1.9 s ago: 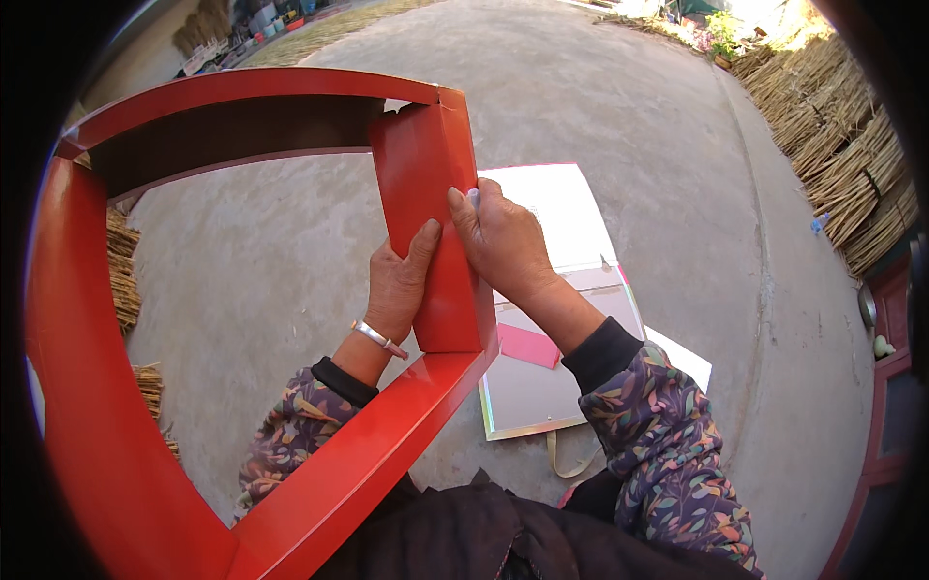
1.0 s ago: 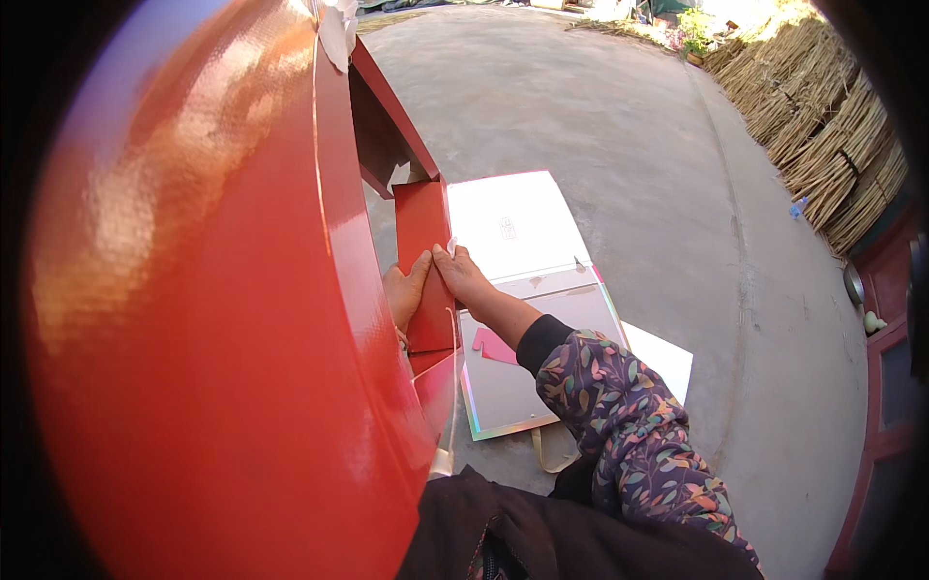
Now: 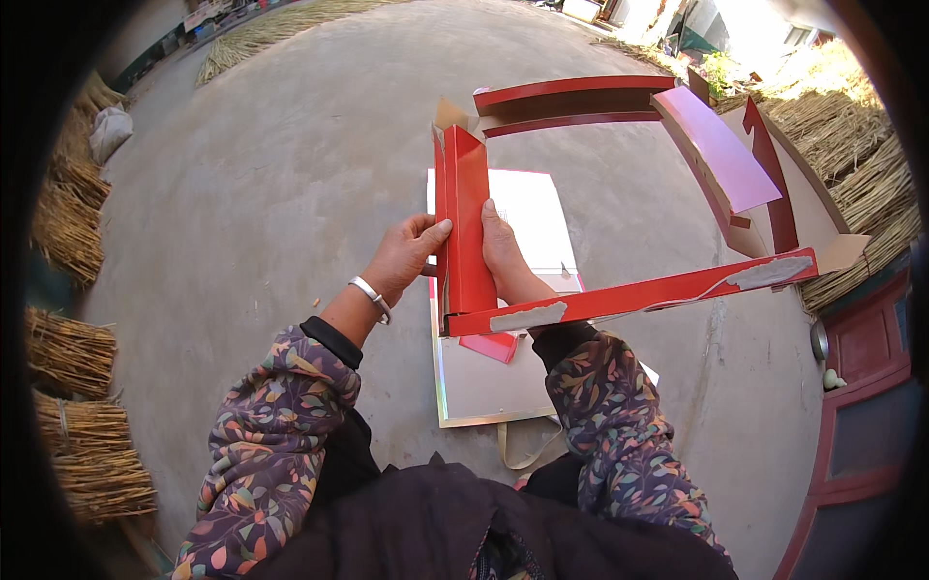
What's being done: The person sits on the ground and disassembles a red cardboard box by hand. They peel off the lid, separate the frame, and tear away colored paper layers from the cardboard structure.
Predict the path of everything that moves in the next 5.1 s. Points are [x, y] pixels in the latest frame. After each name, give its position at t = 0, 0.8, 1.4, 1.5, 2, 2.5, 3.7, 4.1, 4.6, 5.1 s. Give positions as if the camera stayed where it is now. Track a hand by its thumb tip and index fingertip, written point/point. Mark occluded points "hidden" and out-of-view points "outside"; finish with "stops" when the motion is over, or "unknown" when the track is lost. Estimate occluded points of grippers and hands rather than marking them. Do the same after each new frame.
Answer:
red cardboard box frame: [472, 217] [462, 240] [472, 227] [480, 227] [484, 231] [480, 236] [471, 243] [469, 252] [516, 311] [542, 301]
left hand: [450, 217]/[453, 225] [444, 250]/[450, 255] [446, 229]/[451, 240] [460, 236]/[459, 261] [466, 276]/[464, 285] [451, 289]/[454, 295] [454, 280]/[463, 275] [449, 285]/[453, 287] [474, 291]/[471, 288] [475, 335]/[457, 274]
right hand: [491, 198]/[459, 211] [485, 216]/[455, 232] [497, 199]/[457, 214] [505, 200]/[466, 213] [511, 202]/[473, 214] [506, 205]/[469, 217] [494, 211]/[460, 228] [491, 220]/[457, 237] [487, 237]/[463, 249] [485, 252]/[465, 266]

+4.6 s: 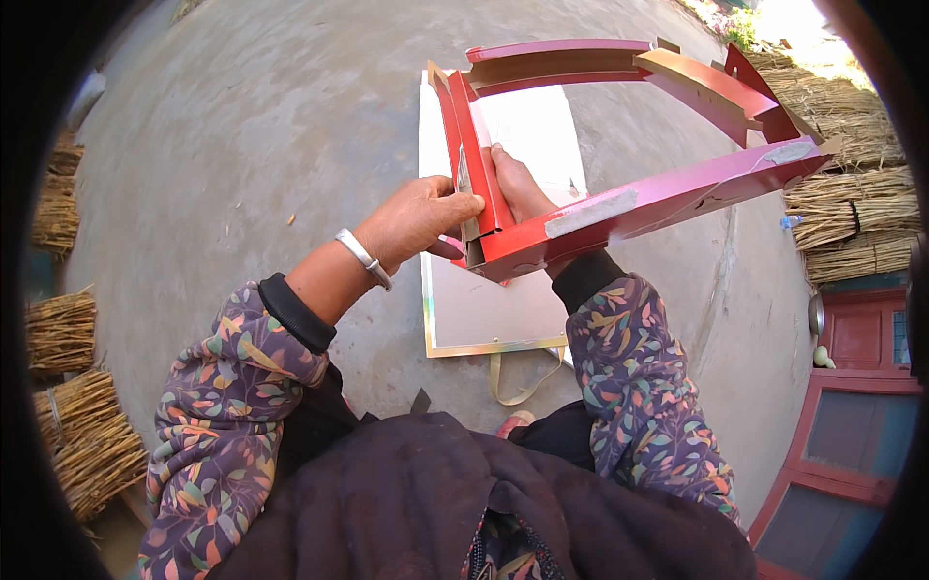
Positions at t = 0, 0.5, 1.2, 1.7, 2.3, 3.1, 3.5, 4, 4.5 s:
red cardboard box frame: [530, 232] [560, 222] [582, 203] [587, 202] [470, 132] [422, 100] [422, 113] [403, 124] [393, 105]
left hand: [485, 203]/[478, 201] [483, 258]/[460, 184] [459, 218]/[477, 176] [463, 236]/[478, 180] [432, 164]/[440, 168] [416, 152]/[423, 144] [435, 169]/[436, 159] [450, 197]/[406, 155] [466, 202]/[484, 177]
right hand: [497, 145]/[465, 158] [494, 162]/[467, 178] [497, 164]/[470, 179] [502, 159]/[484, 169] [491, 152]/[477, 179] [444, 157]/[450, 128] [461, 177]/[466, 147] [478, 196]/[480, 162] [488, 194]/[494, 162]

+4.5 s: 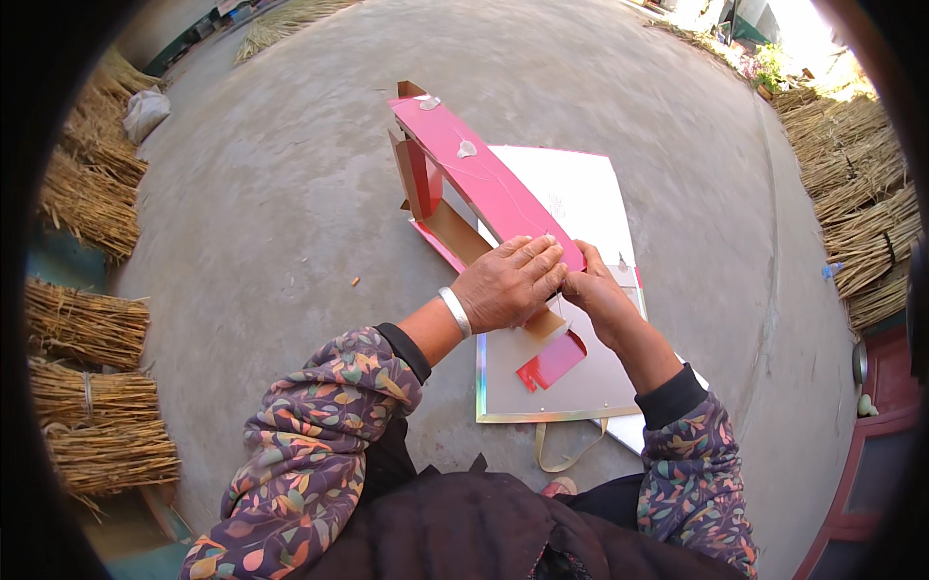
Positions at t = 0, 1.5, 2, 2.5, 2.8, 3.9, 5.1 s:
red cardboard box frame: [479, 188] [383, 299] [428, 314] [517, 356] [520, 355] [529, 366] [523, 379]
left hand: [545, 286]/[562, 264] [534, 294]/[537, 279] [523, 309]/[525, 280] [518, 311]/[519, 278] [516, 302]/[516, 273] [519, 328]/[524, 300] [521, 358]/[543, 323]
right hand: [563, 279]/[566, 247] [543, 292]/[529, 258] [536, 324]/[520, 277] [533, 325]/[518, 281] [526, 319]/[526, 294] [533, 328]/[525, 307] [530, 363]/[524, 351]

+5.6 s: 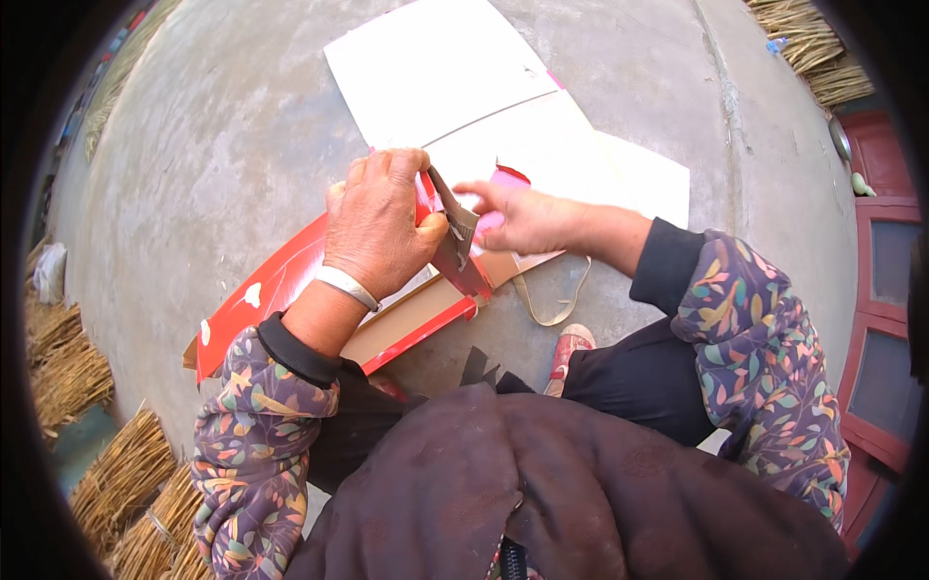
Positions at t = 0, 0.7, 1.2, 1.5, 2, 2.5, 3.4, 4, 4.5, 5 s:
red cardboard box frame: [443, 246] [419, 240] [422, 233] [427, 237] [443, 263] [448, 264] [440, 259] [446, 278] [450, 299] [444, 288]
left hand: [425, 200]/[415, 155] [420, 233]/[408, 177] [412, 233]/[409, 179] [415, 237]/[416, 186] [417, 230]/[438, 211] [424, 242]/[444, 227] [420, 232]/[427, 212] [437, 254]/[445, 235] [451, 273]/[454, 264] [455, 254]/[430, 209]
right hand: [486, 241]/[456, 187] [432, 232]/[414, 176] [445, 217]/[427, 178] [444, 220]/[448, 189] [448, 221]/[458, 216] [448, 220]/[455, 218] [440, 187]/[435, 188] [449, 205]/[452, 206] [457, 236]/[458, 237] [468, 249]/[457, 218]

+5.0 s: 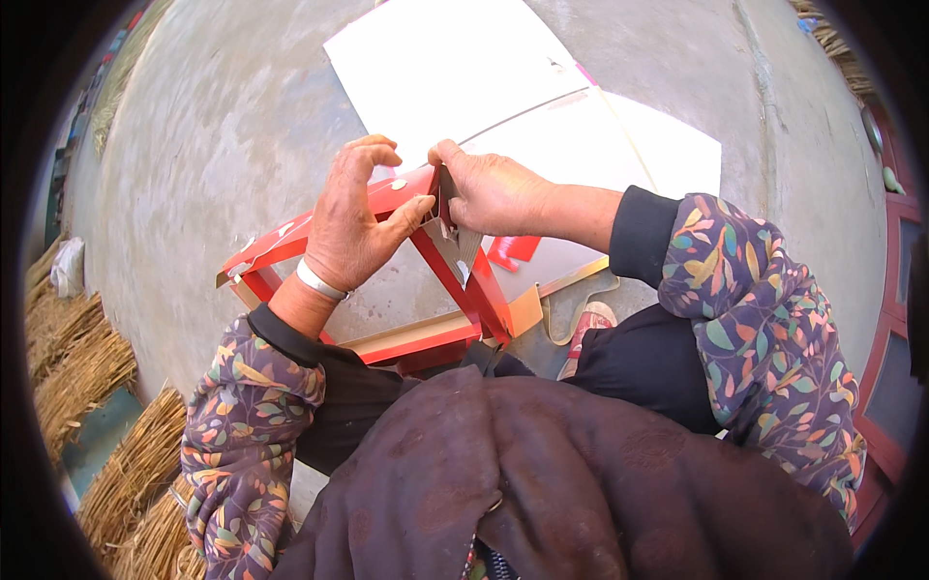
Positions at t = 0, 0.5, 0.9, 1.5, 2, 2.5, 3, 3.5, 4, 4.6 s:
red cardboard box frame: [424, 246] [430, 267] [428, 264] [441, 276] [447, 299] [476, 250] [472, 161] [472, 182] [452, 166] [470, 216]
left hand: [431, 208]/[401, 160] [436, 219]/[427, 193] [432, 206]/[417, 170] [457, 223]/[449, 195] [474, 231]/[467, 226] [424, 161]/[416, 158] [389, 210]/[363, 193] [411, 224]/[402, 208] [394, 199]/[385, 166] [433, 258]/[448, 233]
right hand: [452, 204]/[442, 171] [466, 240]/[468, 230] [492, 253]/[479, 238] [504, 263]/[490, 254] [517, 295]/[505, 294] [535, 200]/[524, 200] [583, 154]/[577, 156] [582, 184]/[579, 194] [563, 201]/[549, 209] [507, 214]/[494, 204]

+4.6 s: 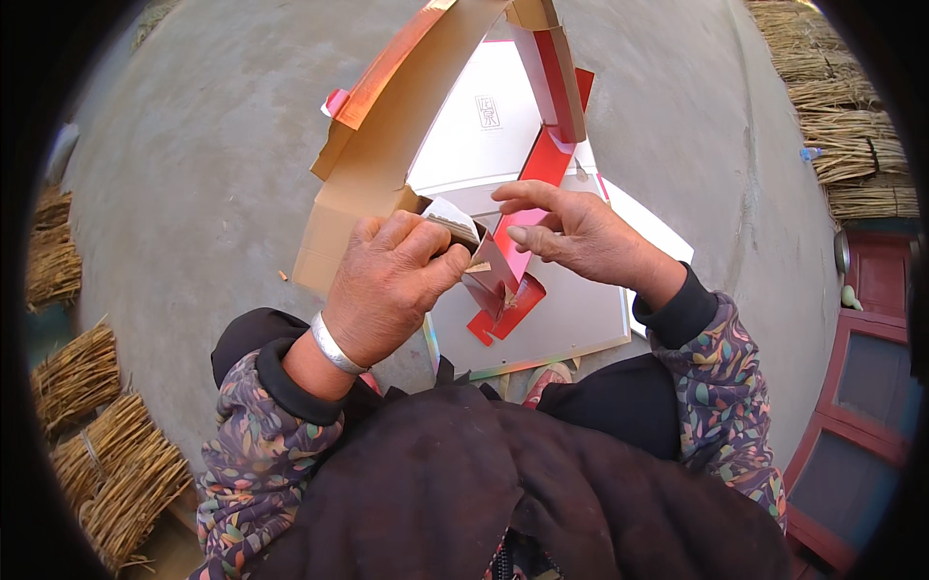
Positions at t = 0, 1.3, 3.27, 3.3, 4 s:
red cardboard box frame: [486, 239] [443, 228] [526, 93] [527, 93] [541, 84]
left hand: [442, 275]/[462, 254] [444, 287]/[446, 265] [483, 214]/[486, 215] [484, 213]/[486, 215] [481, 173]/[477, 166]
right hand: [517, 239]/[501, 222] [475, 265]/[477, 244] [494, 153]/[497, 151] stops

